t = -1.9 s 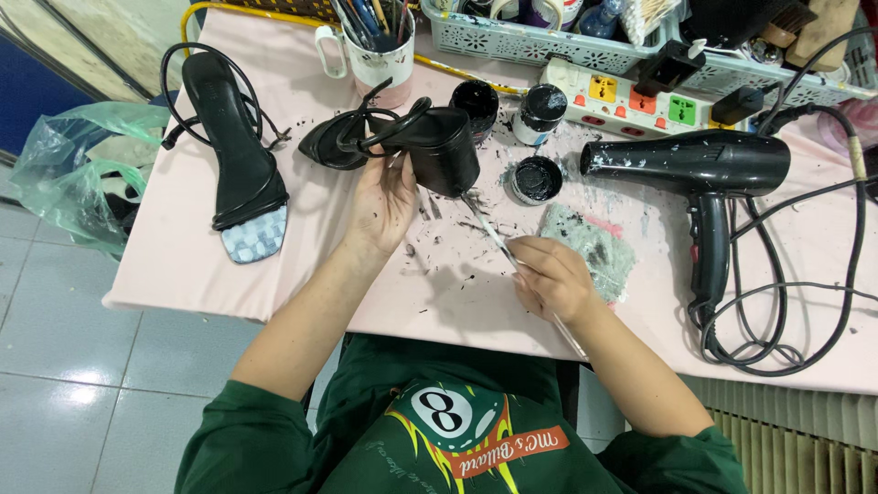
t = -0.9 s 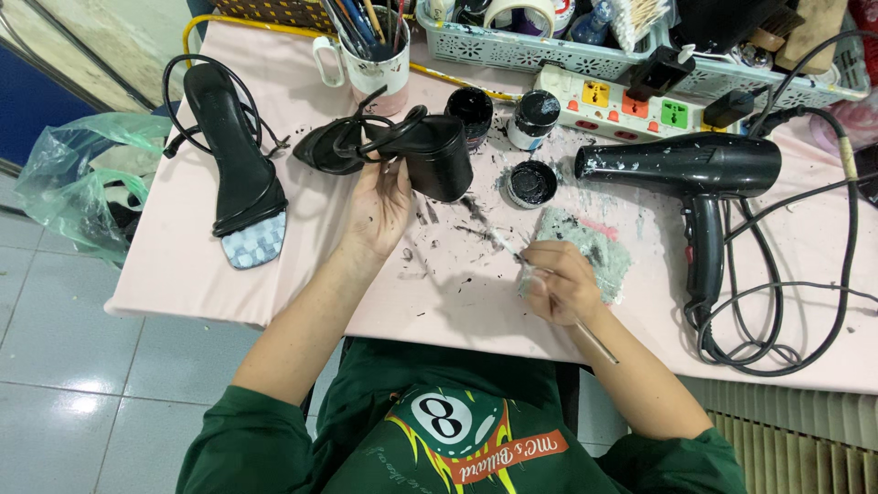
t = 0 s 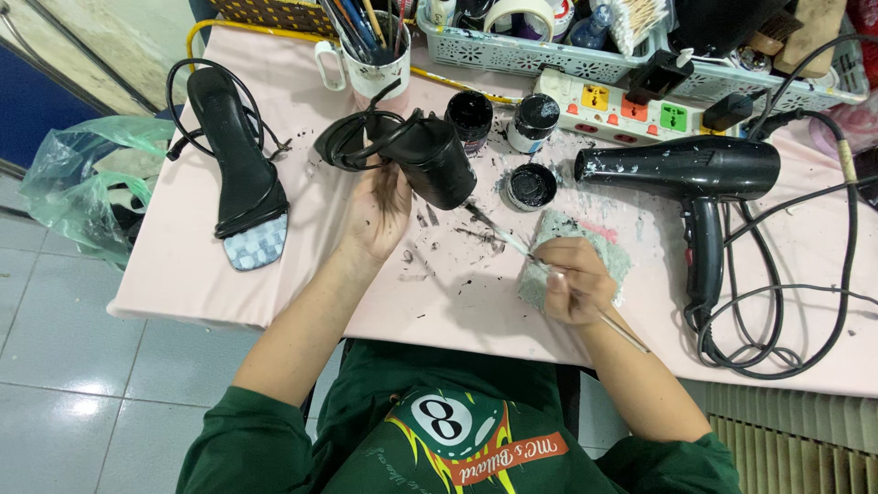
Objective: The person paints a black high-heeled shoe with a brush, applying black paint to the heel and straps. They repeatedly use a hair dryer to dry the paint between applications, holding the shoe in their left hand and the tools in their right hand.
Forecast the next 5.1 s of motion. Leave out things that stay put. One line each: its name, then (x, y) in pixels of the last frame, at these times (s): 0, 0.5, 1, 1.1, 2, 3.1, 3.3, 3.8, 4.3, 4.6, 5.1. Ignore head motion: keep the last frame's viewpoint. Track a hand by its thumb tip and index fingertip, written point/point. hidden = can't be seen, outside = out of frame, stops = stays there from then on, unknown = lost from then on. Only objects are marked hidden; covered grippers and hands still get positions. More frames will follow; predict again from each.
black high-heeled sandal: (409, 151) (419, 156) (403, 146) (396, 140) (380, 117) (419, 154) (418, 153) (413, 160) stops
thin paintbrush: (553, 273) (566, 267) (621, 249) (640, 235) (652, 229) (554, 269) (554, 269) (554, 269) (554, 269) (554, 269) hidden
black hair dryer: (690, 172) (690, 172) (690, 172) (690, 172) (690, 172) (702, 160) (719, 151) (700, 181) (700, 217) (704, 230) (692, 248)
left hand: (373, 152)/(393, 146) (382, 156)/(406, 153) (368, 150)/(399, 148) (370, 145)/(386, 137) (338, 109)/(384, 79) (373, 139)/(417, 133) (371, 142)/(418, 131) (370, 149)/(405, 139) (369, 153)/(403, 138) (372, 152)/(407, 144) (375, 152)/(411, 142)
right hand: (554, 266)/(564, 272) (562, 266)/(567, 261) (620, 238)/(629, 241) (644, 229)/(652, 228) (627, 197)/(638, 203) (694, 220)/(706, 210) (691, 225)/(718, 210) (651, 227)/(676, 218) (657, 243)/(701, 215) (660, 238)/(705, 213) (673, 229)/(712, 202)

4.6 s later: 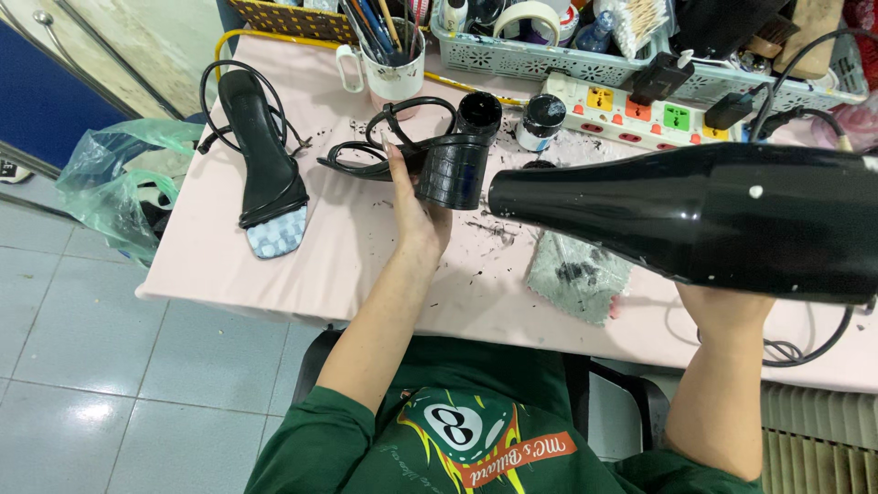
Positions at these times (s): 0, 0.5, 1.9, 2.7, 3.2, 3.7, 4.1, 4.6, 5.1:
black hair dryer: (707, 220) (696, 239) (712, 247) (699, 258) (700, 260) (718, 253) (725, 267) (713, 284) (724, 275)
left hand: (389, 151)/(422, 146) (392, 151)/(426, 144) (396, 149)/(439, 145) (392, 147)/(434, 149) (386, 149)/(430, 138) (394, 148)/(439, 146) (393, 145)/(445, 141) (388, 149)/(441, 137) (390, 148)/(451, 136)
right hand: (664, 228)/(706, 201) (676, 221)/(713, 193) (700, 220)/(743, 196) (707, 210)/(752, 188) (716, 213)/(761, 194) (719, 210)/(764, 193) (721, 216)/(767, 200) (720, 217)/(763, 204) (708, 223)/(750, 210)

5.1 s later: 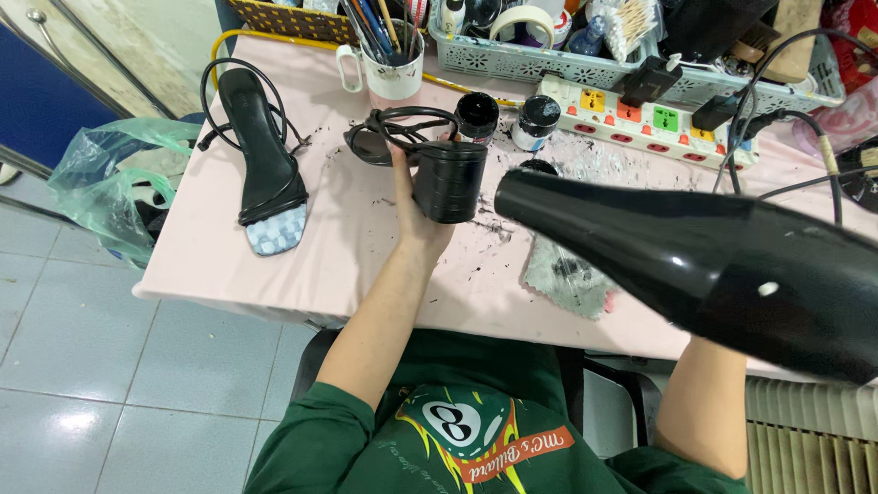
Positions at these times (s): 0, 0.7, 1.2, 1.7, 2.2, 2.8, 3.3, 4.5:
thin paintbrush: hidden (558, 237) (554, 225) (595, 177) (637, 166) (638, 195) (588, 194) (559, 278)
black hair dryer: (713, 268) (695, 159) (685, 165) stops
left hand: (389, 148)/(449, 137) (390, 153)/(444, 134) (397, 142)/(446, 131) (407, 140)/(451, 133) (403, 146)/(443, 137) stops
right hand: (697, 219)/(736, 207) (682, 216)/(722, 200) (558, 234)/(573, 231) (597, 190)/(601, 185) (658, 183)/(651, 164) (618, 184)/(621, 187) (579, 197)/(590, 193) (543, 268)/(559, 272)

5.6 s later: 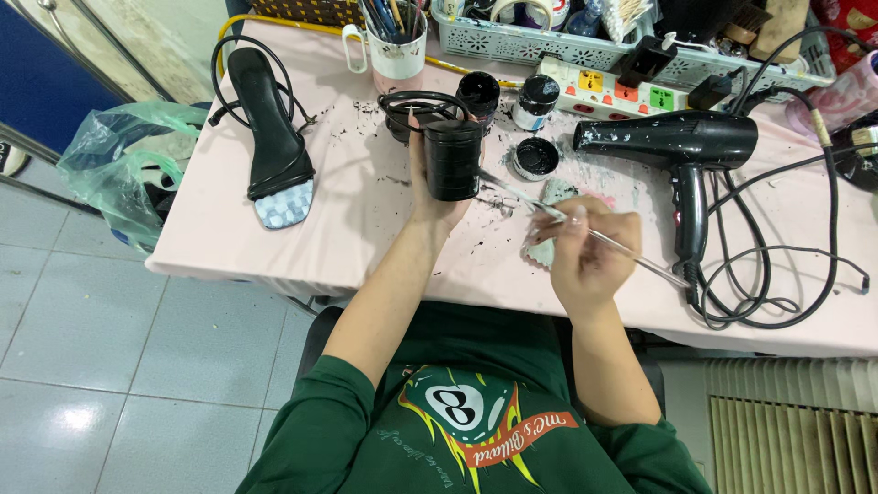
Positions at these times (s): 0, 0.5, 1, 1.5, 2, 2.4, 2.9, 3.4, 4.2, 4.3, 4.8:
thin paintbrush: (583, 228) (580, 237) (570, 211) (554, 244) (555, 268) (638, 200) (584, 219) stops
black hair dryer: (679, 141) (679, 141) (679, 141) (679, 141) (679, 141) (679, 141) (684, 139) (700, 126) (697, 172) (699, 188) (698, 205)
left hand: (408, 122)/(455, 116) (411, 121)/(453, 117) (412, 121)/(458, 114) (408, 123)/(451, 115) (404, 123)/(456, 116) (402, 127)/(447, 121) (401, 125)/(444, 109) (398, 127)/(444, 115) (400, 125)/(437, 120) stops
right hand: (572, 213)/(586, 219) (563, 220)/(577, 221) (599, 216)/(610, 224) (550, 232)/(545, 238) (546, 236)/(556, 252) (619, 199)/(623, 191) (667, 197)/(703, 175) (682, 198)/(706, 186) (655, 213)/(705, 196) (657, 214)/(720, 194) (671, 225)/(705, 194)

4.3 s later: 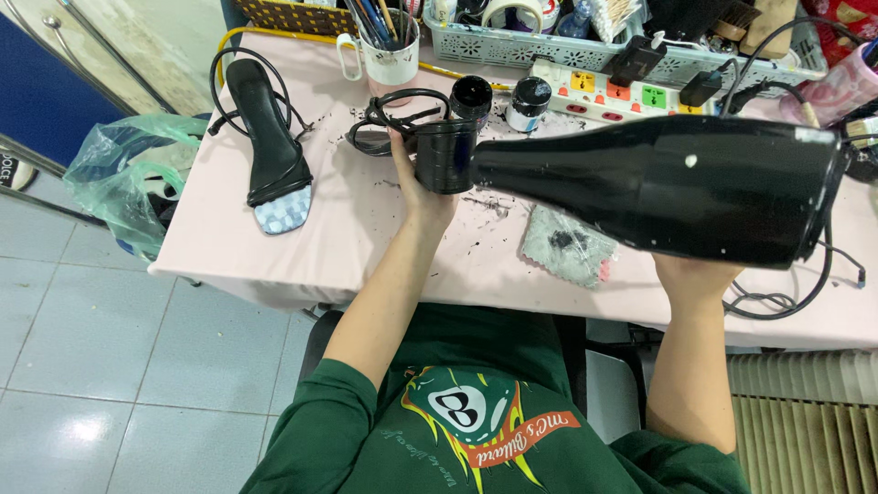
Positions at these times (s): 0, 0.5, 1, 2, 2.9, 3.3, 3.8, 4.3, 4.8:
black hair dryer: (682, 187) (686, 204) (674, 226) (658, 255) (643, 270) (656, 267) (669, 268) (663, 262) (737, 145)
left hand: (389, 133)/(427, 127) (390, 133)/(427, 126) (390, 135)/(432, 125) (394, 129)/(450, 121) (394, 133)/(448, 119) (386, 134)/(440, 120) (392, 130)/(450, 120) (388, 133)/(441, 117) (398, 128)/(448, 121)
right hand: (642, 214)/(701, 192) (659, 224)/(691, 192) (682, 211)/(722, 184) (683, 224)/(722, 205) (686, 235)/(725, 222) (682, 234)/(718, 223) (681, 225)/(715, 215) (681, 229)/(713, 221) (718, 195)/(757, 193)

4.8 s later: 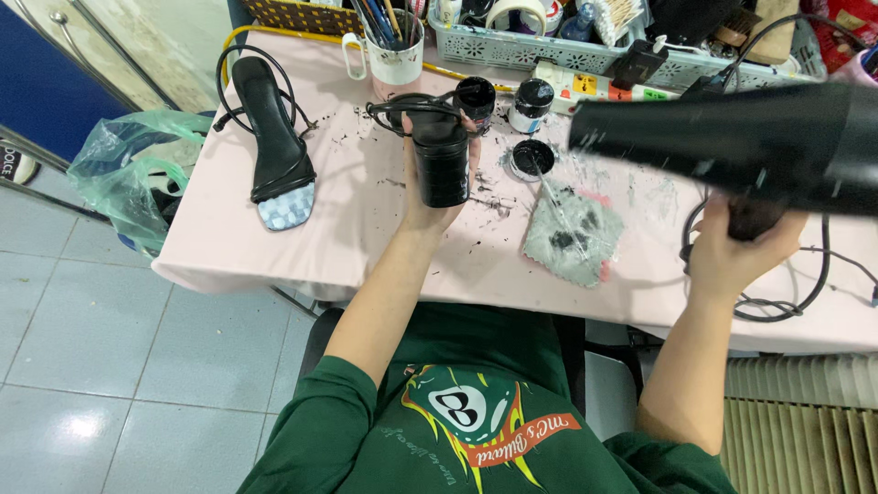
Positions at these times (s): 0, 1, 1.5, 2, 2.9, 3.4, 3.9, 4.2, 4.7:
black high-heeled sandal: (436, 148) (428, 125) (423, 106) (408, 104) (417, 111) (414, 123) (418, 131) stops
thin paintbrush: (558, 210) (558, 210) (557, 204) (596, 166) (635, 133) (600, 147) (578, 148) (581, 149) (602, 147)
black hair dryer: (741, 144) (669, 134) stops
left hand: (402, 122)/(452, 116) (399, 113)/(442, 106) (411, 114)/(441, 108) (383, 86)/(412, 74) (407, 98)/(425, 96) (394, 103)/(420, 99) (397, 112)/(427, 114) (393, 111)/(435, 114) (381, 102)/(437, 109)
right hand: (722, 194)/(761, 191) (645, 172)/(665, 167) (556, 206)/(570, 205) (595, 178)/(611, 154) (617, 135)/(615, 134) (576, 150)/(585, 153) (559, 153)/(568, 155) (557, 153)/(566, 155) (580, 146)/(588, 155)

